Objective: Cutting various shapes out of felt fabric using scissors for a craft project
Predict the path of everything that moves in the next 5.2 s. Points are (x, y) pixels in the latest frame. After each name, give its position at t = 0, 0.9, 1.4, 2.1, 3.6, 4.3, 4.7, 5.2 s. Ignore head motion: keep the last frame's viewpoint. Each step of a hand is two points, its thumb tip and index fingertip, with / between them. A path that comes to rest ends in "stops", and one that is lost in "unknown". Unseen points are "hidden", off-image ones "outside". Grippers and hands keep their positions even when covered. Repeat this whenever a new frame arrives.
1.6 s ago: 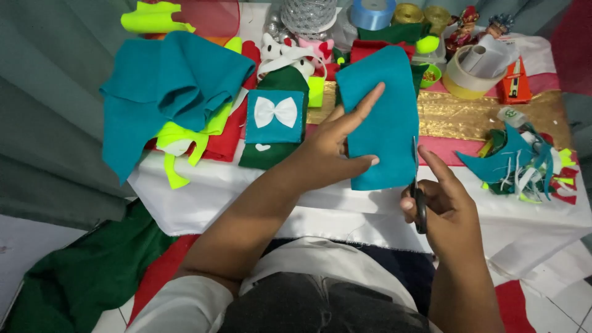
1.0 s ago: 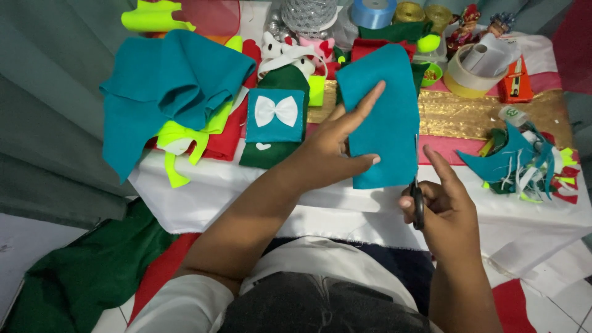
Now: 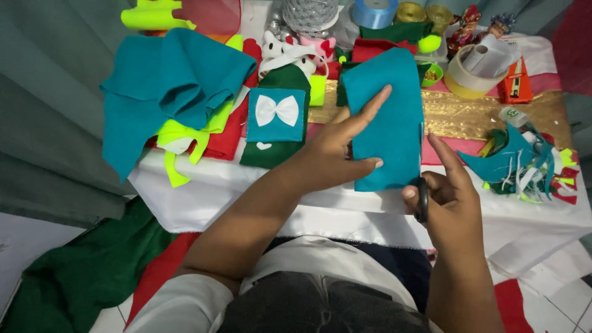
teal felt rectangle: (388, 119) (387, 122) (369, 130) (373, 137) (378, 141) stops
black-handled scissors: (422, 179) (421, 166) (518, 177) (416, 193) (414, 192) (411, 186) (410, 184) (413, 179)
left hand: (375, 166)/(388, 94) (373, 169)/(389, 96) (366, 136)/(379, 106) (374, 157)/(383, 95) (377, 169)/(386, 93) (378, 168)/(385, 94) (377, 169)/(386, 95) (378, 172)/(389, 100)
right hand: (402, 193)/(430, 137) (401, 179)/(426, 127) (506, 171)/(541, 145) (404, 205)/(406, 173) (402, 205)/(407, 174) (397, 198)/(409, 171) (395, 197)/(408, 170) (395, 190)/(416, 140)

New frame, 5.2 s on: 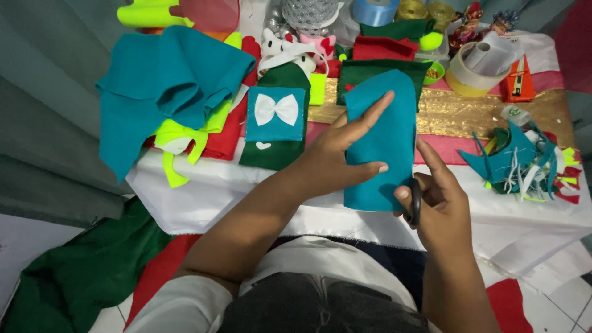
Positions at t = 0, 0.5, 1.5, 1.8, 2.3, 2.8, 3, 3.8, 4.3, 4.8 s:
teal felt rectangle: (381, 142) (380, 140) (381, 140) (380, 140) (382, 141) (383, 141) (383, 141) (369, 153) (364, 150) (373, 141)
black-handled scissors: (413, 180) (420, 188) (414, 182) (413, 181) (416, 176) (418, 169) (418, 168) (529, 174) (549, 181) (417, 191)
left hand: (378, 174)/(390, 100) (379, 170)/(387, 95) (379, 172)/(389, 98) (378, 170)/(387, 97) (380, 173)/(391, 99) (379, 174)/(392, 99) (379, 173)/(390, 100) (367, 145)/(381, 108) (364, 134)/(378, 116) (379, 162)/(385, 101)
right hand: (396, 191)/(417, 140) (407, 199)/(419, 150) (398, 193)/(415, 151) (397, 193)/(414, 152) (400, 186)/(423, 138) (401, 184)/(422, 138) (401, 183)/(421, 140) (511, 177)/(544, 158) (528, 175)/(570, 161) (406, 205)/(407, 174)

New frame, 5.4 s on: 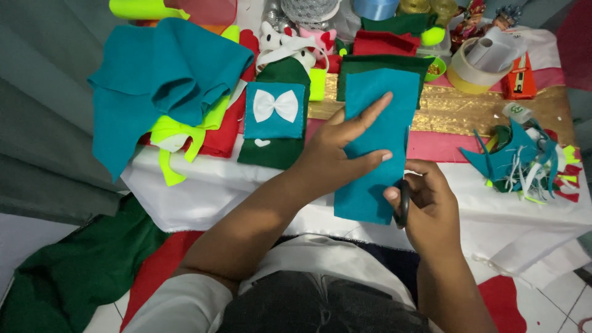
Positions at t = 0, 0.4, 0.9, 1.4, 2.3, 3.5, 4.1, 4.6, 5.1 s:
black-handled scissors: (404, 180) (404, 180) (403, 178) (407, 176) (408, 165) (420, 158) stops
left hand: (382, 161)/(389, 99) (382, 161)/(389, 99) (384, 159)/(388, 98) (383, 164)/(391, 99) (385, 163)/(389, 96) (388, 172)/(398, 106) (383, 170)/(394, 103) stops
right hand: (388, 192)/(399, 166) (387, 191)/(399, 164) (386, 189)/(400, 164) (388, 188)/(411, 144) (387, 176)/(412, 135) (409, 166)/(426, 123) (404, 165)/(427, 123) stops

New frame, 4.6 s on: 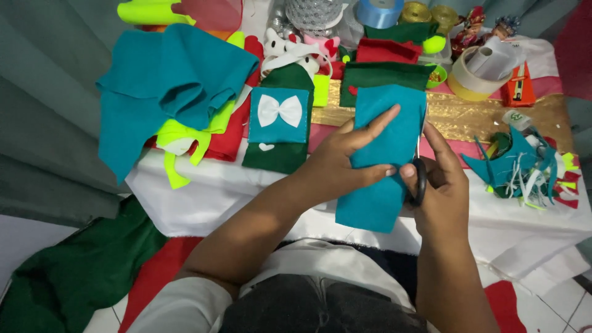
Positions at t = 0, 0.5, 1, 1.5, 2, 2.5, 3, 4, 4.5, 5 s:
teal felt rectangle: (380, 155) (381, 155) (381, 154) (383, 157) (385, 158) (375, 145) (385, 167) (381, 145) (382, 175) (395, 138)
black-handled scissors: (418, 159) (417, 158) (416, 157) (422, 155) (430, 150) (544, 190) (505, 169) (523, 148) (435, 169) (460, 150)
left hand: (383, 176)/(398, 111) (383, 174)/(396, 109) (382, 173)/(397, 109) (387, 178)/(402, 113) (392, 178)/(403, 112) (359, 156)/(385, 98) (365, 178)/(412, 125) (345, 131)/(347, 76) (376, 165)/(386, 120) (362, 117)/(370, 78)
right hand: (403, 168)/(425, 127) (402, 165)/(423, 128) (401, 164)/(425, 127) (406, 160)/(427, 123) (415, 157)/(444, 126) (530, 184)/(535, 192) (471, 169)/(508, 143) (482, 148)/(527, 132) (401, 179)/(427, 132) (420, 158)/(453, 137)

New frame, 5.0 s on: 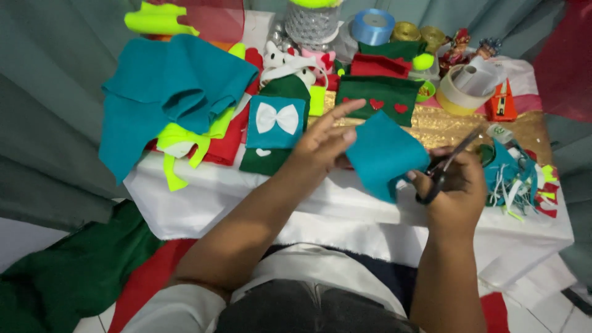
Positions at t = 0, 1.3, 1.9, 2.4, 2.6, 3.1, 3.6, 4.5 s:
teal felt rectangle: (385, 155) (396, 178) (381, 152) (367, 140) (369, 138) (372, 138) (370, 145) (366, 167)
black-handled scissors: (445, 166) (480, 161) (435, 177) (434, 223) (415, 231) (414, 226) (446, 171) (450, 161)
left hand: (354, 135)/(361, 100) (373, 195)/(406, 153) (374, 180)/(375, 114) (368, 176)/(350, 108) (371, 173)/(348, 104) (368, 175)/(355, 109) (353, 162)/(367, 119) (358, 154)/(358, 115)
right hand: (409, 174)/(438, 155) (427, 164)/(462, 149) (389, 191)/(417, 165) (405, 243)/(413, 218) (390, 258)/(398, 233) (387, 248)/(393, 222) (429, 193)/(465, 146) (377, 190)/(370, 181)

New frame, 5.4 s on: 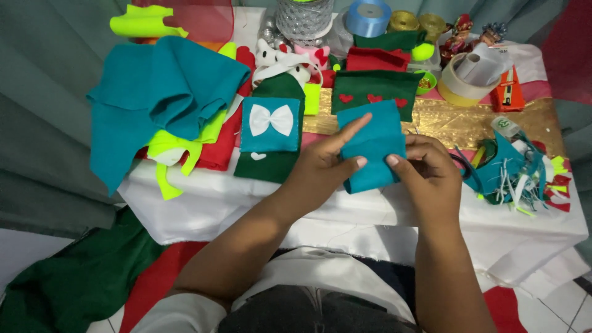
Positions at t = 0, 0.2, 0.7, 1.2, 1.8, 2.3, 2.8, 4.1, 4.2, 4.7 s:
teal felt rectangle: (372, 147) (380, 153) (375, 151) (381, 148) (369, 150) (374, 155) (362, 139) (365, 159) (365, 158) (370, 170)
black-handled scissors: (460, 163) (460, 163) (460, 163) (460, 163) (460, 163) (460, 163) (460, 163) (460, 163) (460, 163) (415, 158)
left hand: (362, 159)/(368, 112) (363, 165)/(355, 105) (348, 142)/(357, 147) (362, 169)/(365, 137) (357, 147)/(363, 139) (356, 151)/(358, 163) (354, 149)/(361, 138) (362, 173)/(384, 155) (360, 181)/(382, 165) (359, 192)/(386, 157)
right hand: (387, 160)/(397, 159) (385, 164)/(396, 148) (394, 158)/(392, 162) (405, 153)/(403, 158) (376, 181)/(383, 159) (397, 158)/(397, 162) (368, 183)/(377, 154) (397, 161)/(395, 154) (420, 155)/(415, 149) (416, 179)/(434, 151)

